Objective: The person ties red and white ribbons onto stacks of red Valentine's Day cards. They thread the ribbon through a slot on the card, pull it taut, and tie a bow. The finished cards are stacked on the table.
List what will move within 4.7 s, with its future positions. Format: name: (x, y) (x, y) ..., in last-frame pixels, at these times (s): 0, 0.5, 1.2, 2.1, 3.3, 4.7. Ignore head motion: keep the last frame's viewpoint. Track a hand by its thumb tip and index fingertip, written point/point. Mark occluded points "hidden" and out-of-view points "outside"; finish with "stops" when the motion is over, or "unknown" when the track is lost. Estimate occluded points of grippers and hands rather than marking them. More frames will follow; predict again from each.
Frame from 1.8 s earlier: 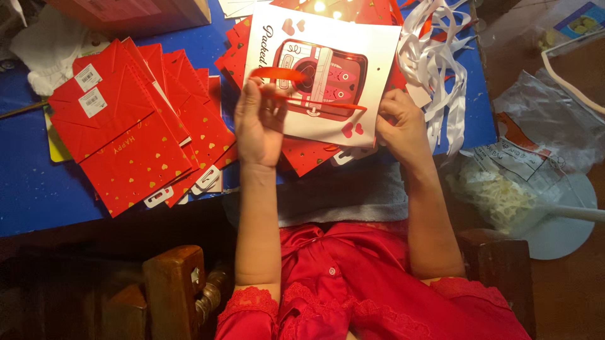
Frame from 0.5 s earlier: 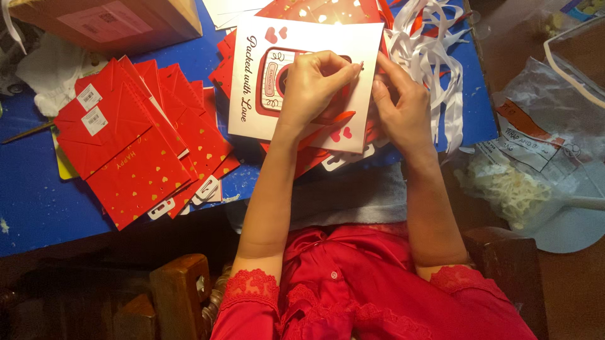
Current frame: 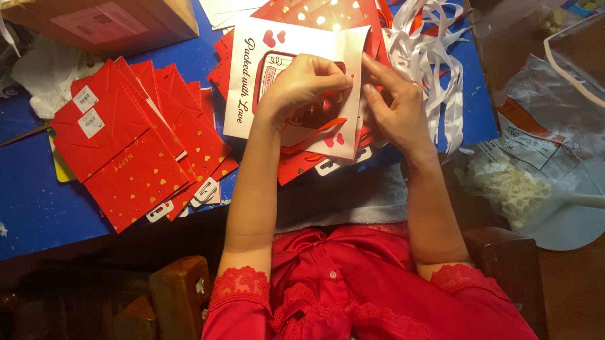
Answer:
red satin ribbon: (312, 135) (311, 133) (323, 112) (314, 105) (318, 98) (333, 99)
left hand: (343, 82)/(338, 93) (344, 65)/(338, 72) (340, 70)/(345, 66) (326, 69)/(331, 61) (324, 75)/(326, 66) (329, 82)/(332, 71)
right hand: (364, 88)/(364, 54) (362, 87)/(360, 58) (388, 64)/(382, 64) (376, 73)/(371, 75) (376, 70)/(367, 76) (364, 80)/(365, 83)

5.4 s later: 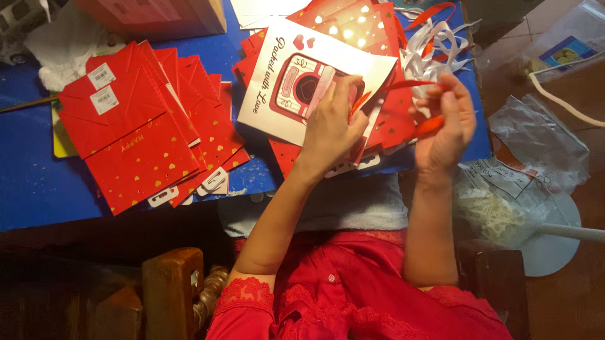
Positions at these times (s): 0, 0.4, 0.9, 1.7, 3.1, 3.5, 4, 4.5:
white "Packed with Love" gift bag: (314, 90) (324, 87) (356, 67) (288, 80) hidden (352, 105) stops
red satin ribbon: (402, 87) (359, 107) (356, 80) hidden hidden hidden (359, 130) (359, 130)
red "Happy Valentine's Day" gift bag: hidden hidden hidden hidden (320, 67) (347, 76) (330, 60) (324, 53)
left hand: (361, 110)/(359, 77) (354, 141)/(358, 127) (345, 116)/(351, 94) (256, 137)/(252, 129) (270, 145)/(259, 137) (345, 161)/(336, 143) (349, 138)/(342, 120) (347, 129)/(342, 119)
right hand: (449, 92)/(446, 75) (356, 125)/(345, 114) (328, 146)/(324, 126) (297, 132)/(292, 119) (372, 130)/(365, 115) (386, 128)/(381, 107) (452, 74)/(447, 63) outside

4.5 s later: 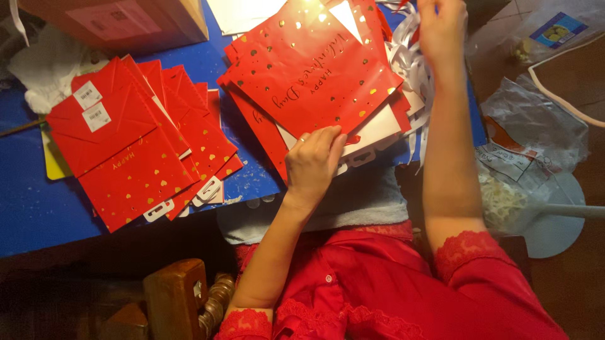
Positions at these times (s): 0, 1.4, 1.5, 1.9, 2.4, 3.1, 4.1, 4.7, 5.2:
red "Happy Valentine's Day" gift bag: (314, 69) (314, 85) (314, 85) (311, 79) (315, 94) (321, 96) stops
red satin ribbon: (415, 36) (366, 183) (366, 190) (377, 185) (357, 154) (354, 154) (344, 147) (330, 145) (310, 134)
left hand: (343, 138)/(337, 129) (367, 185)/(368, 178) (359, 168)/(354, 157) (344, 137)/(329, 122) (338, 145)/(339, 142) (349, 145)/(349, 139) (337, 138)/(339, 136) (353, 155)/(350, 139) (324, 128)/(330, 131)
right hand: outside/(413, 3) (395, 161)/(383, 159) (411, 159)/(397, 161) (393, 146)/(389, 140) (357, 146)/(360, 141) (360, 148)/(365, 142) (361, 150)/(366, 142) (362, 149)/(361, 137) (363, 150)/(362, 141)

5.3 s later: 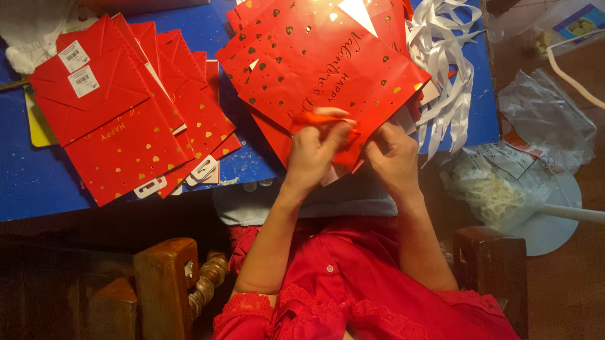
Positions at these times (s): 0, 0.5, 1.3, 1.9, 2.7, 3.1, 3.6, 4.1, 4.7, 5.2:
red "Happy Valentine's Day" gift bag: (333, 77) (334, 77) (334, 76) (334, 78) (332, 79) (335, 77) (342, 76) (337, 77) (327, 87) (315, 92)
red satin ribbon: (317, 120) (307, 119) (321, 93) (301, 119) (271, 126) (308, 143) (373, 115) (382, 118) (367, 134) (344, 146)
left hand: (346, 126)/(346, 120) (328, 116)/(334, 120) (338, 120)/(334, 122) (279, 111)/(275, 91) (170, 116)/(176, 104) (253, 99)/(253, 80) (380, 111)/(377, 108) (383, 115)/(384, 107) (376, 119)/(376, 112) (364, 98)/(370, 98)
right hand: (368, 140)/(368, 130) (369, 142)/(367, 129) (366, 145)/(366, 126) (373, 132)/(369, 127) (373, 134)/(369, 128) (383, 127)/(404, 88) (385, 127)/(404, 94) (382, 127)/(397, 100) (394, 124)/(383, 116) (379, 106)/(374, 99)

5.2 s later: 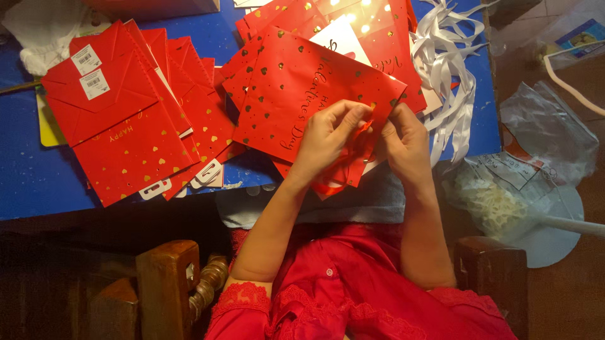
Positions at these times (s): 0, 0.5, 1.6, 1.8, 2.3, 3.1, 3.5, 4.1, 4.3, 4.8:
red satin ribbon: (345, 156) (348, 148) (345, 134) (348, 136) (350, 129) (352, 127) (355, 124) (378, 118) (388, 113) (405, 127)
left hand: (365, 110)/(371, 110) (363, 124)/(366, 109) (350, 125)/(355, 109) (348, 125)/(353, 109) (347, 123)/(352, 106) (347, 123)/(351, 107) (344, 123)/(349, 107) (353, 128)/(352, 109) (374, 149)/(357, 108) (365, 144)/(360, 100)
right hand: (380, 118)/(375, 111) (402, 106)/(397, 104) (387, 102)/(386, 95) (370, 113)/(373, 97) (398, 101)/(396, 95) (403, 97)/(399, 97) (374, 119)/(370, 107) (401, 110)/(397, 107) (412, 108)/(408, 103) (406, 133)/(413, 117)

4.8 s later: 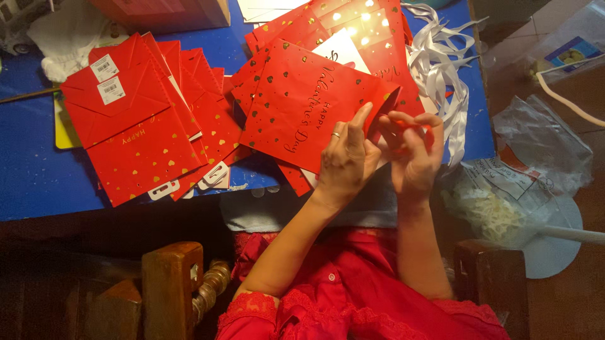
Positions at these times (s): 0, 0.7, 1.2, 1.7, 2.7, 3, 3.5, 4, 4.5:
red "Happy Valentine's Day" gift bag: (319, 110) (326, 125) (325, 129) (335, 163) (308, 115) (304, 116) stops
white satin ribbon: hidden hidden hidden hidden hidden hidden (451, 70) (405, 88) (358, 133)
left hand: (370, 142)/(366, 100) (352, 162)/(348, 127) (345, 174)/(354, 148) (360, 291)/(361, 308) (376, 120)/(362, 92) (364, 123)/(357, 103) (361, 120)/(357, 105) (361, 121)/(357, 108) (348, 123)/(347, 125)
right hand: (407, 132)/(414, 118) (343, 161)/(340, 144) (389, 147)/(385, 131) (383, 141)/(393, 125) (366, 149)/(369, 121) (438, 94)/(446, 73) (443, 65)/(457, 52) (400, 86)/(409, 83) (360, 126)/(360, 119)

